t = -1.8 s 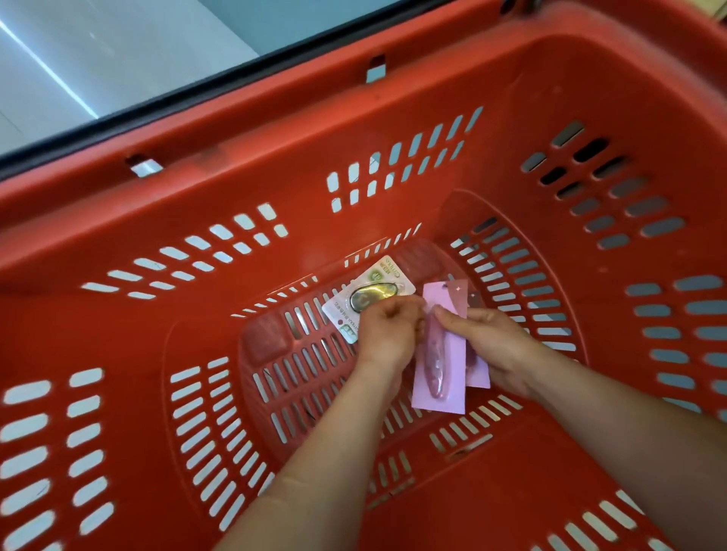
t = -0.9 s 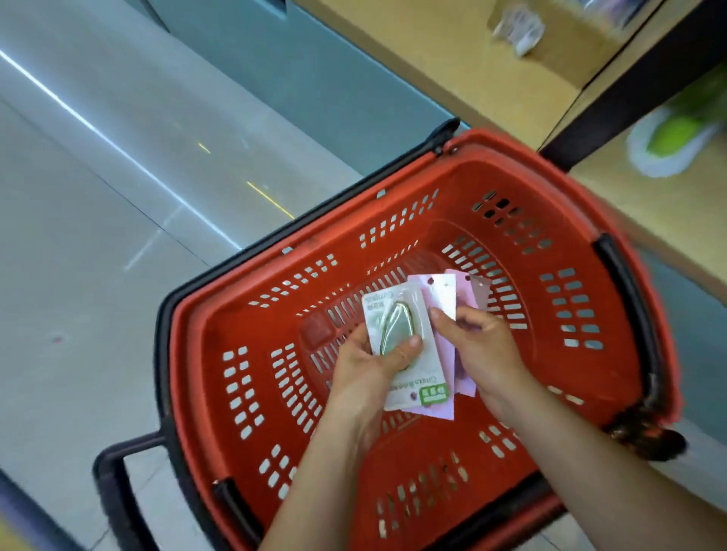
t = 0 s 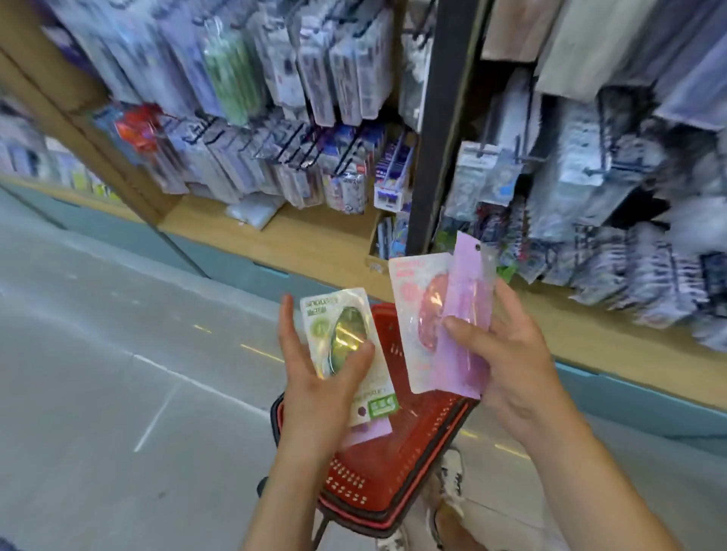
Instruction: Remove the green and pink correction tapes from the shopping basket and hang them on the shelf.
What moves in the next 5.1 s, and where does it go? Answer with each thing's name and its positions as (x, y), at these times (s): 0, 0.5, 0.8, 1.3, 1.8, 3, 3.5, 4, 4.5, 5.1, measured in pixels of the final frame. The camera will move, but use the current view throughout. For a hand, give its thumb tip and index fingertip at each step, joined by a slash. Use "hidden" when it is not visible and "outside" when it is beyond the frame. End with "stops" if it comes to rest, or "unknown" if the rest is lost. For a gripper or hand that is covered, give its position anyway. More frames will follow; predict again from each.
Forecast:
green correction tape on white card: (348, 354) outside hidden hidden hidden hidden hidden hidden hidden hidden
pink correction tape on white card: (423, 318) outside hidden hidden hidden hidden hidden hidden hidden hidden
slim pink correction tape on pink card: (369, 428) outside hidden hidden hidden hidden hidden hidden hidden hidden
slim pink correction tape on pink card: (466, 316) outside hidden hidden hidden hidden hidden hidden hidden hidden
left hand: (365, 345)/(297, 291) outside unknown
right hand: (444, 331)/(462, 271) outside unknown

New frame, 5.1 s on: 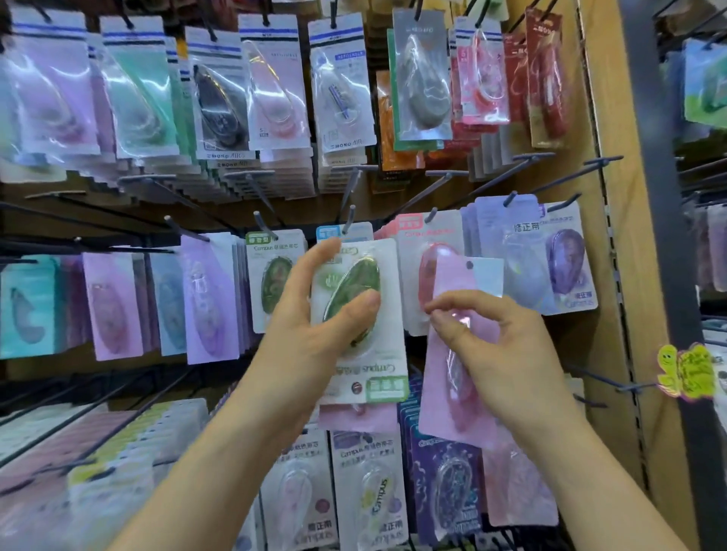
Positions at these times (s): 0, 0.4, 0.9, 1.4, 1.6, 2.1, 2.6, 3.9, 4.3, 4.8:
green correction tape on white card: (359, 318) (348, 332) (341, 345) (307, 376) (294, 337) (241, 279) (256, 281) (273, 279) stops
slim pink correction tape on pink card: (359, 417) (372, 438) (370, 402) (321, 404) (306, 392) (300, 327) (312, 317) (310, 346) (262, 376) (131, 415)
slim pink correction tape on pink card: (463, 347) (406, 435) (378, 480) (327, 497) (307, 483) (314, 421) (327, 404) (287, 452) (349, 342) (224, 401)
left hand: (393, 299)/(355, 240) (364, 313)/(301, 250) (301, 314)/(259, 301) (278, 410)/(285, 360) (270, 383)/(278, 334) (222, 267)/(246, 279) (252, 282)/(233, 231) (297, 312)/(320, 319) (223, 315)/(235, 309) (91, 360)/(102, 344)
right hand: (430, 311)/(423, 311) (346, 378)/(349, 341) (347, 396)/(355, 356) (334, 331)/(300, 343) (342, 315)/(281, 323) (297, 316)/(308, 330) (308, 305)/(307, 312) (313, 343)/(289, 329) (341, 330)/(335, 299) (156, 474)/(184, 402)

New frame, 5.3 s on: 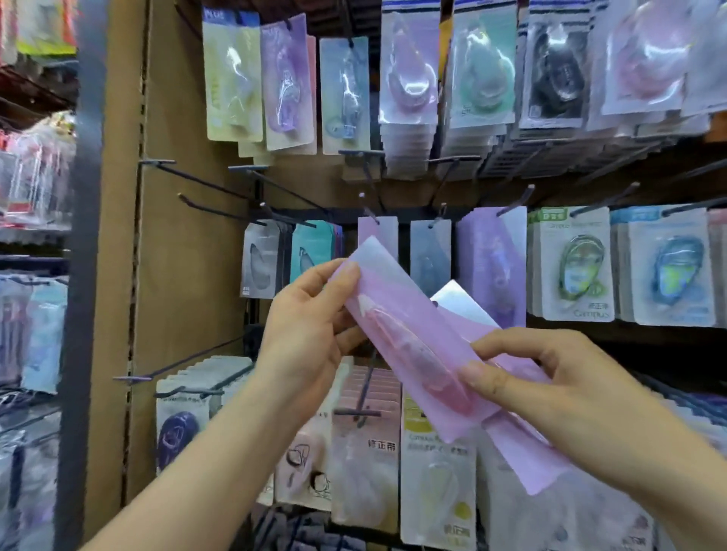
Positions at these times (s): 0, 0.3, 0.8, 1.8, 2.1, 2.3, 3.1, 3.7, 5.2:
slim pink correction tape on pink card: (413, 339) (349, 280) (344, 267) (349, 268) (366, 268) (367, 267) (315, 277) stops
slim pink correction tape on pink card: (500, 392) (423, 375) (403, 366) (405, 342) (423, 312) (428, 305) (379, 273) (365, 266) (377, 268)
left hand: (356, 267)/(365, 263) (355, 196)/(362, 199) (368, 190)/(369, 192) (369, 279)/(360, 217) (382, 279)/(370, 228) (381, 285)/(376, 227) (368, 208)/(371, 204) (364, 193)/(369, 194) (368, 270)/(371, 219)
right hand: (458, 364)/(451, 379) (382, 331)/(395, 356) (369, 313)/(378, 342) (384, 311)/(373, 323) (403, 320)/(449, 248) (416, 316)/(425, 290) (390, 310)/(375, 293) (381, 315)/(386, 340) (413, 320)/(397, 308)

